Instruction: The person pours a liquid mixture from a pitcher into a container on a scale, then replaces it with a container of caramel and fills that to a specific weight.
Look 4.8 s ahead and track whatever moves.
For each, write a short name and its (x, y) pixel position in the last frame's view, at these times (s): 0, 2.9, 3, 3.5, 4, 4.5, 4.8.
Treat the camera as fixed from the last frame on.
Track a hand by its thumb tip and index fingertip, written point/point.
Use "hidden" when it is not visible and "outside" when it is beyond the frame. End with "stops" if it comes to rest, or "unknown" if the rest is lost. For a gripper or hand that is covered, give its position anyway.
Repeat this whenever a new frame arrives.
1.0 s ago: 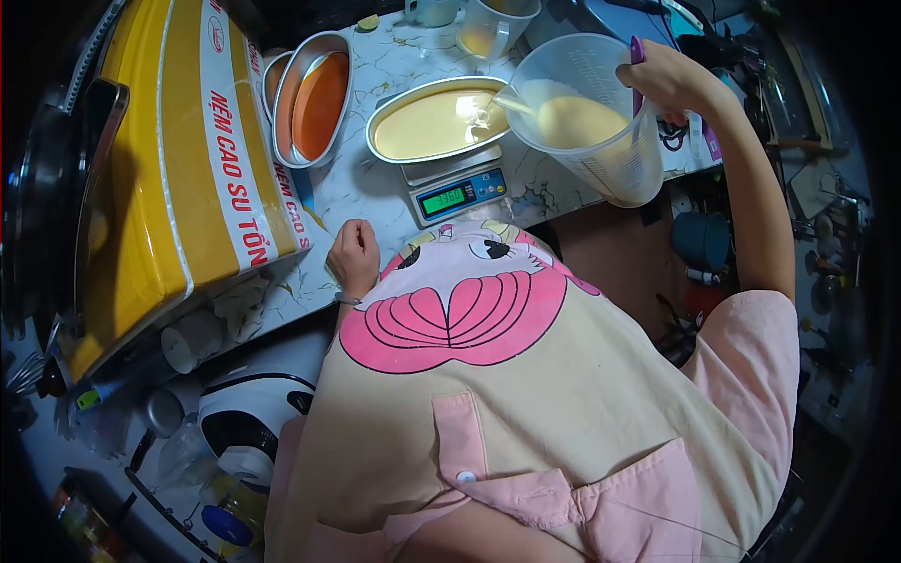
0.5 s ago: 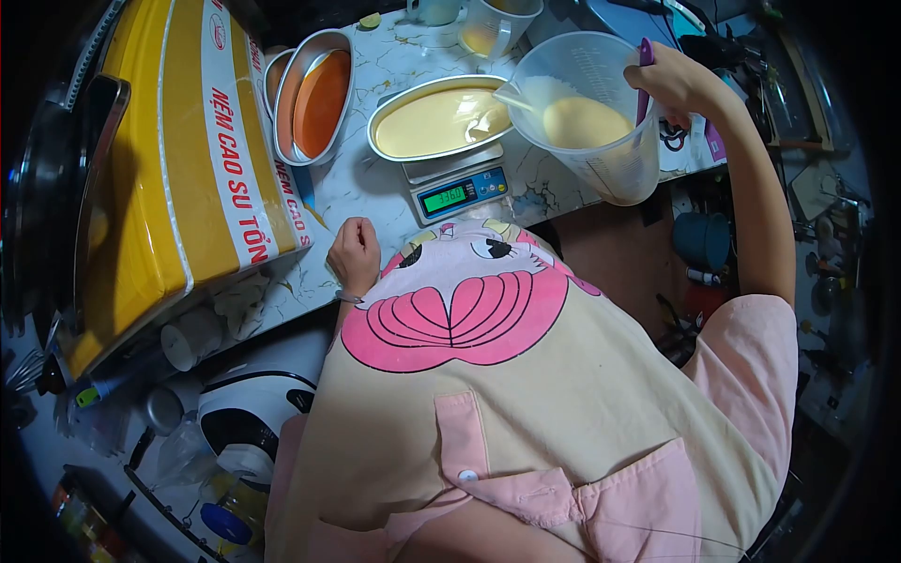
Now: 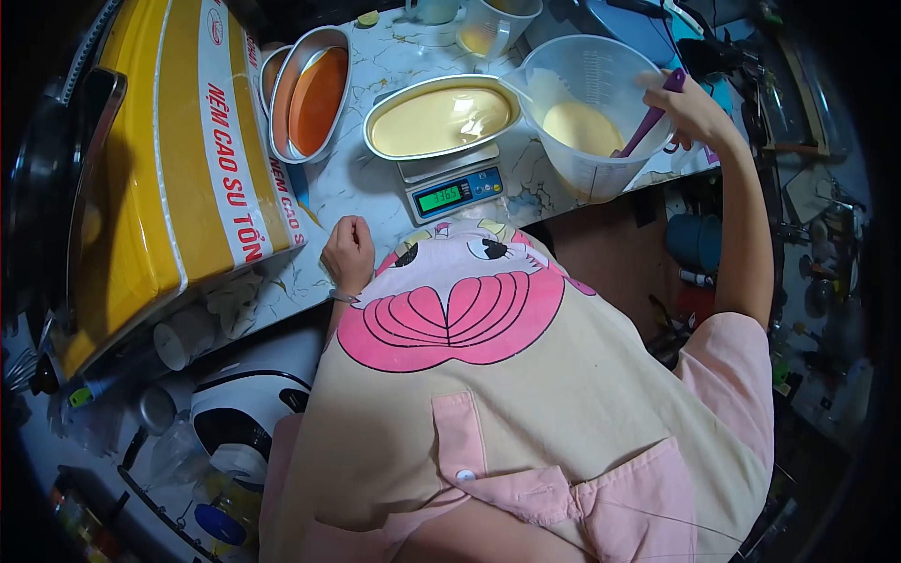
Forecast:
large clear plastic measuring pitcher: (593, 115) (607, 133) (606, 133) (607, 138) (613, 132) stops
purple spatula: (650, 117) (659, 164) stops
right hand: (651, 92)/(646, 90) (679, 144)/(664, 122) stops

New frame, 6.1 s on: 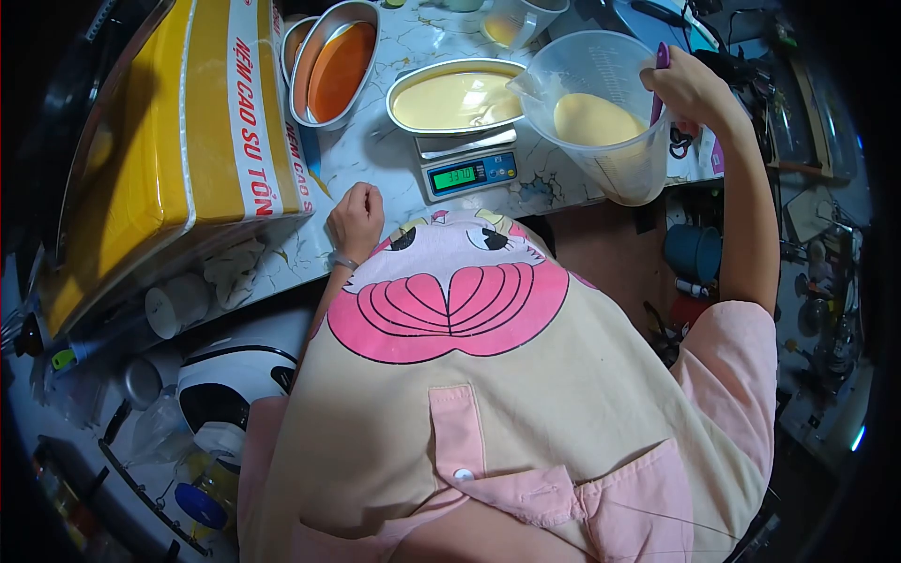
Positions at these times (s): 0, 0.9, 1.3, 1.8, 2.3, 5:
purple spatula: (659, 91) (651, 80) (650, 77) (649, 71) stops
right hand: (655, 78)/(666, 87) (645, 73)/(660, 80) (642, 70)/(656, 75) (647, 71)/(658, 65) stops

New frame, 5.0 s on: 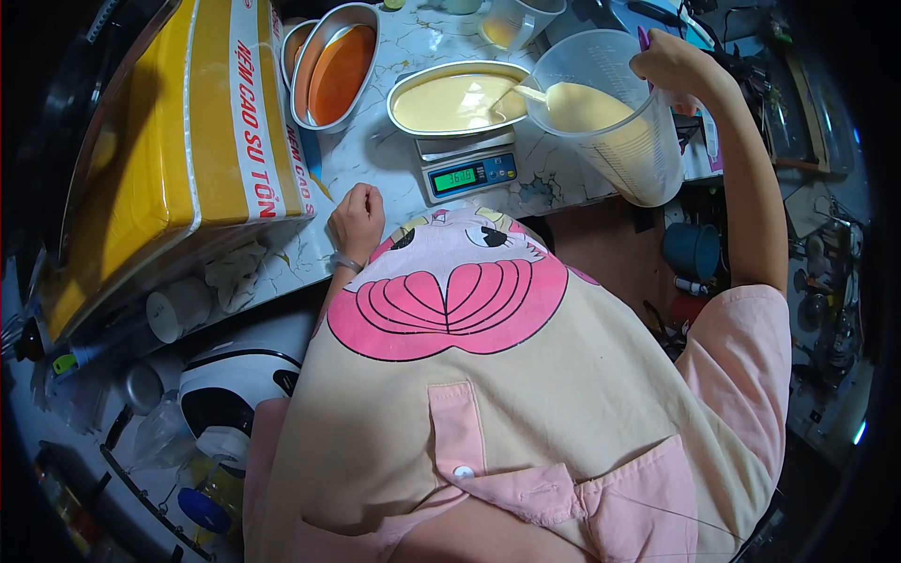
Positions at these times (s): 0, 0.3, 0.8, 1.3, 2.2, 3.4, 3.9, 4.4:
purple spatula: (648, 68) (647, 66) (647, 66) (646, 65) (665, 89) (639, 61) (636, 53) (658, 89)
right hand: (644, 66)/(652, 63) (644, 69)/(649, 65) (643, 63)/(651, 61) (641, 65)/(650, 63) (659, 81)/(667, 85) (636, 72)/(646, 66) (645, 73)/(643, 69) (650, 81)/(661, 88)

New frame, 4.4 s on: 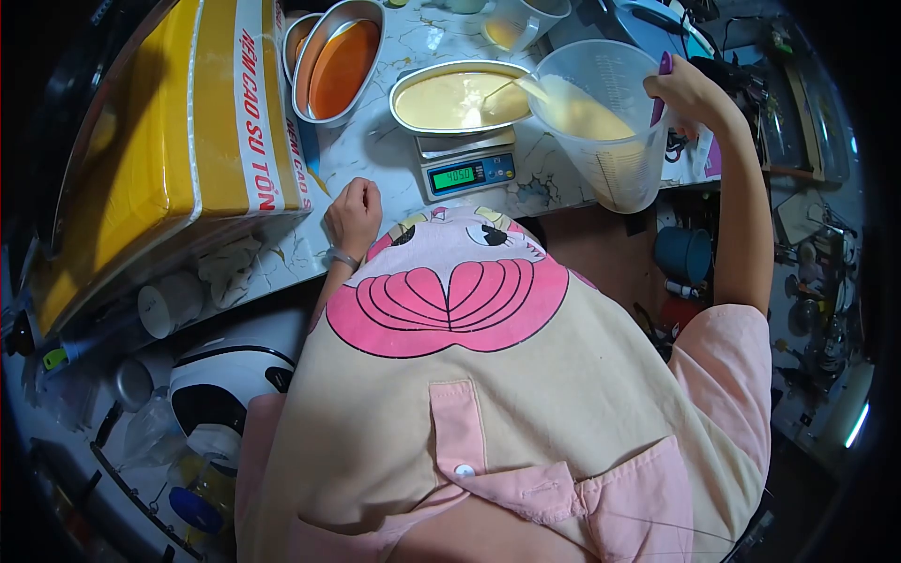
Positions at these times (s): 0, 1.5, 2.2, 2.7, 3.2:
large clear plastic measuring pitcher: (601, 121) (626, 138) stops
purple spatula: (660, 96) (664, 174) stops
right hand: (653, 87)/(663, 95) (686, 161)/(679, 147) (684, 158)/(674, 150) stops

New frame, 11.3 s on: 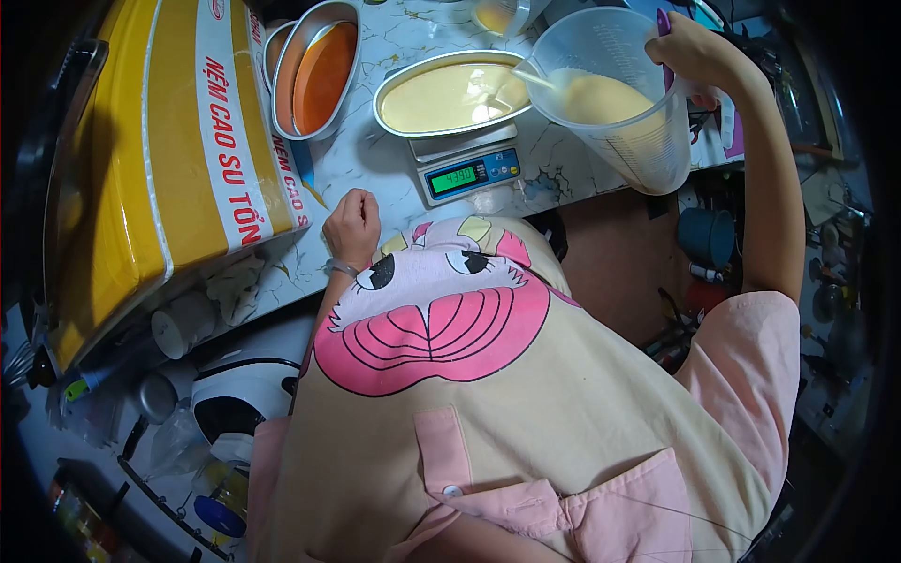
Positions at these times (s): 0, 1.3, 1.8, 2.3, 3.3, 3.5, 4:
large clear plastic measuring pitcher: (611, 97) (616, 102) (616, 99) (619, 101) (628, 97) (641, 102) (649, 133)
purple spatula: (667, 59) (661, 49) (675, 59) (670, 58) (692, 90) (694, 114) (690, 168)
right hand: (660, 52)/(667, 53) (657, 50)/(664, 45) (669, 51)/(677, 57) (665, 53)/(674, 58) (689, 72)/(671, 55) (700, 87)/(684, 67) (711, 147)/(706, 132)

